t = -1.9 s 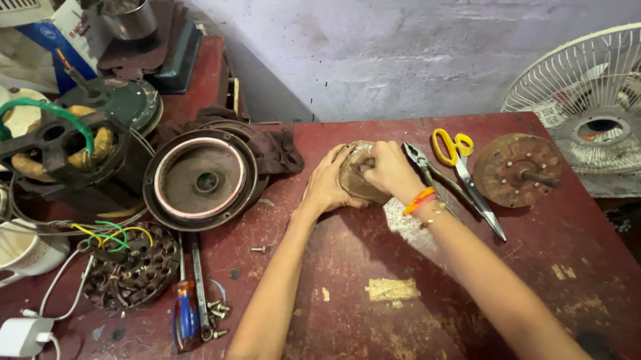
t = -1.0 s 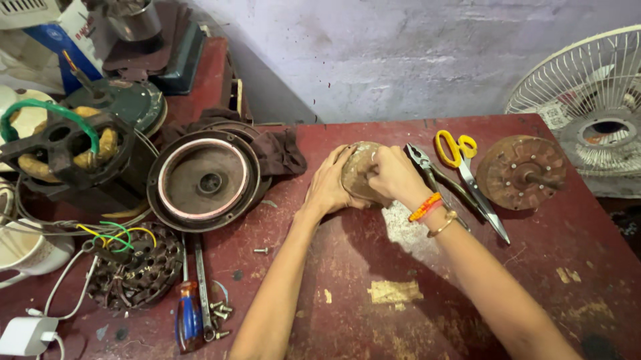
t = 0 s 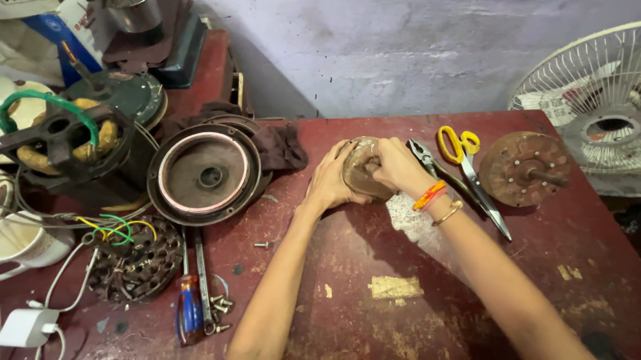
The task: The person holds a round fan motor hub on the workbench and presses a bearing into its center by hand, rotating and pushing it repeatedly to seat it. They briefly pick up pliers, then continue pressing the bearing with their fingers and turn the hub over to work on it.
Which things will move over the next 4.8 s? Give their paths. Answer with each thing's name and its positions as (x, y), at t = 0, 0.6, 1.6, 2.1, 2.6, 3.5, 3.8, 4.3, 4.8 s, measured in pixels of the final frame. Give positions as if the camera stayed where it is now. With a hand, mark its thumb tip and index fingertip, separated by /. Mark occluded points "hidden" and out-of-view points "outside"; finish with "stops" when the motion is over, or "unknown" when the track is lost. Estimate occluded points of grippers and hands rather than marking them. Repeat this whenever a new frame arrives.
small brown piece of sandpaper: (372, 162) (383, 164) (382, 167) (379, 166) hidden hidden hidden hidden (384, 171)
left hand: (365, 201)/(355, 142) (367, 197)/(357, 141) (377, 193)/(365, 146) (368, 196)/(359, 148) stops
right hand: (373, 167)/(362, 159) (388, 166)/(379, 161) (388, 177)/(369, 166) (387, 172)/(366, 167) (382, 175)/(363, 169) (378, 175)/(362, 170) (378, 175)/(367, 171) (379, 173)/(369, 170) (380, 176)/(373, 172)

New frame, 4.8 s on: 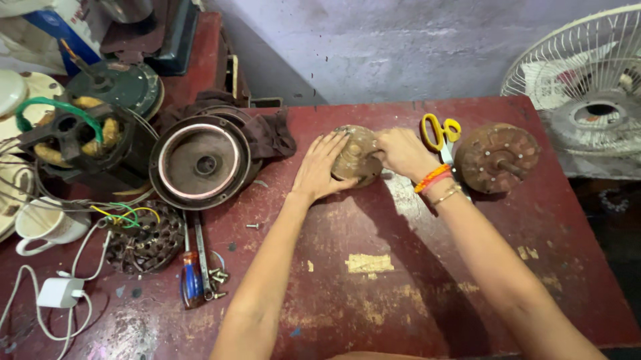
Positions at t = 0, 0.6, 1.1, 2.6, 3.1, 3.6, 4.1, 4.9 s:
round metal fan motor hub: (355, 156) (355, 157) (355, 157) (355, 155) (355, 156) (356, 153) (362, 160) (374, 172)
small brown piece of sandpaper: (376, 153) (371, 155) (357, 159) (377, 146) (370, 139) (383, 149) (415, 156) (415, 156)
left hand: (356, 181)/(347, 135) (358, 182)/(346, 135) (356, 183)/(344, 133) (359, 183)/(329, 127) (359, 183)/(331, 128) (360, 189)/(329, 127) (351, 137)/(382, 119) (339, 202)/(357, 156)
right hand: (371, 158)/(365, 154) (370, 157)/(357, 155) (360, 161)/(347, 157) (372, 148)/(376, 145) (368, 139)/(380, 138) (376, 152)/(380, 152) (408, 155)/(405, 152) (408, 155)/(408, 149)

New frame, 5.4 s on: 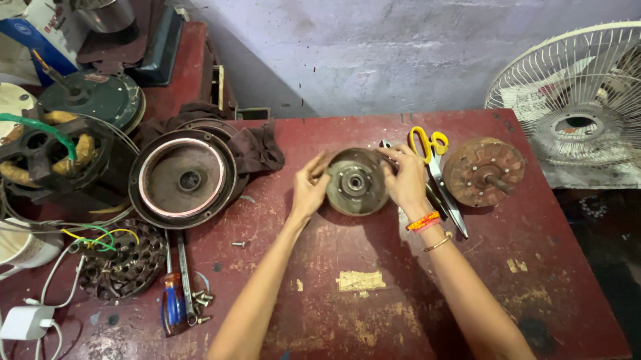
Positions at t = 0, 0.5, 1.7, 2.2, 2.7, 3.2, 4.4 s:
round metal fan motor hub: (357, 182) (345, 173) stops
small brown piece of sandpaper: (386, 159) (352, 160) (357, 164) (355, 161) (360, 170) (355, 163) (363, 169)
left hand: (331, 171)/(325, 147) (320, 166)/(318, 146) stops
right hand: (385, 164)/(380, 151) (366, 166)/(351, 155) (363, 168)/(367, 164) (360, 167)/(366, 164) (367, 173)/(365, 168) (359, 165)/(355, 157) (365, 169)/(364, 165)

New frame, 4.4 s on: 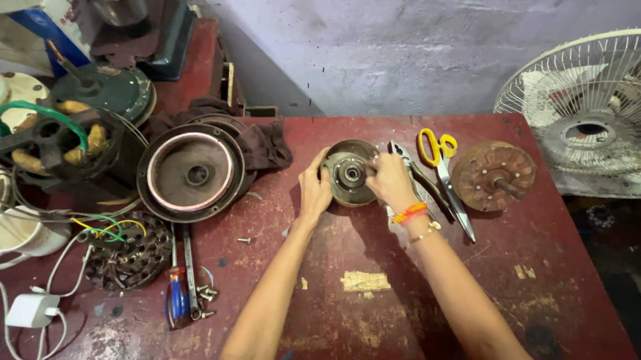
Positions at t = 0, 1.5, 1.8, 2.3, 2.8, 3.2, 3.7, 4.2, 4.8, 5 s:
small brown piece of sandpaper: (369, 170) (351, 161) (349, 162) (340, 170) (345, 165) (357, 160) (360, 159) (359, 159) (362, 159) (353, 160)
right hand: (371, 170)/(370, 167) (356, 169)/(345, 163) (357, 166)/(346, 162) (353, 168)/(342, 166) (358, 171)/(343, 167) (367, 170)/(351, 158) (366, 169)/(352, 159) (364, 168)/(353, 161) (365, 166)/(357, 159) (361, 161)/(361, 165)

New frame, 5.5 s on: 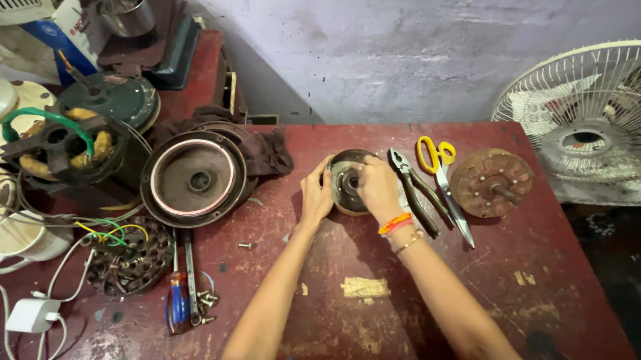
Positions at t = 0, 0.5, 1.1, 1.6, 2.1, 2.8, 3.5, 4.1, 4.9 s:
small brown piece of sandpaper: (356, 168) (367, 168) (360, 165) (350, 166) (343, 176) (345, 172) (352, 165) (348, 168) (360, 167)
right hand: (366, 177)/(356, 167) (369, 180)/(361, 167) (364, 170)/(353, 164) (363, 176)/(345, 168) (358, 182)/(343, 175) (355, 178)/(341, 173) (359, 173)/(348, 165) (356, 176)/(343, 172) (369, 174)/(357, 168)

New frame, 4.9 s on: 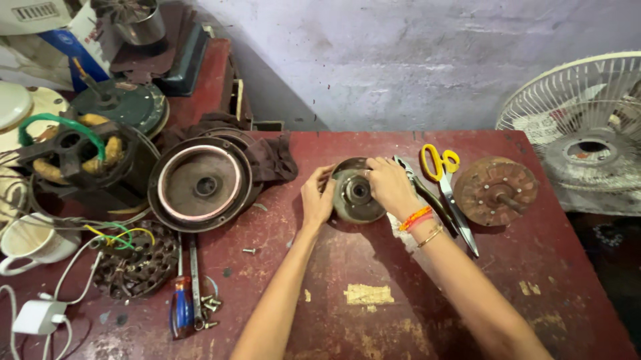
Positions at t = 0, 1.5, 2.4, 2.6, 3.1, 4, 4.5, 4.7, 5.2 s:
small brown piece of sandpaper: (365, 174) (349, 179) (361, 177) (354, 179) (357, 176) (356, 176) (371, 182) (370, 184) (375, 186)
right hand: (373, 181)/(361, 174) (361, 188)/(347, 182) (367, 189)/(350, 179) (365, 192)/(346, 180) (363, 183)/(351, 178) (369, 183)/(354, 176) (374, 185)/(365, 176) (375, 184)/(368, 176) (375, 185)/(383, 183)

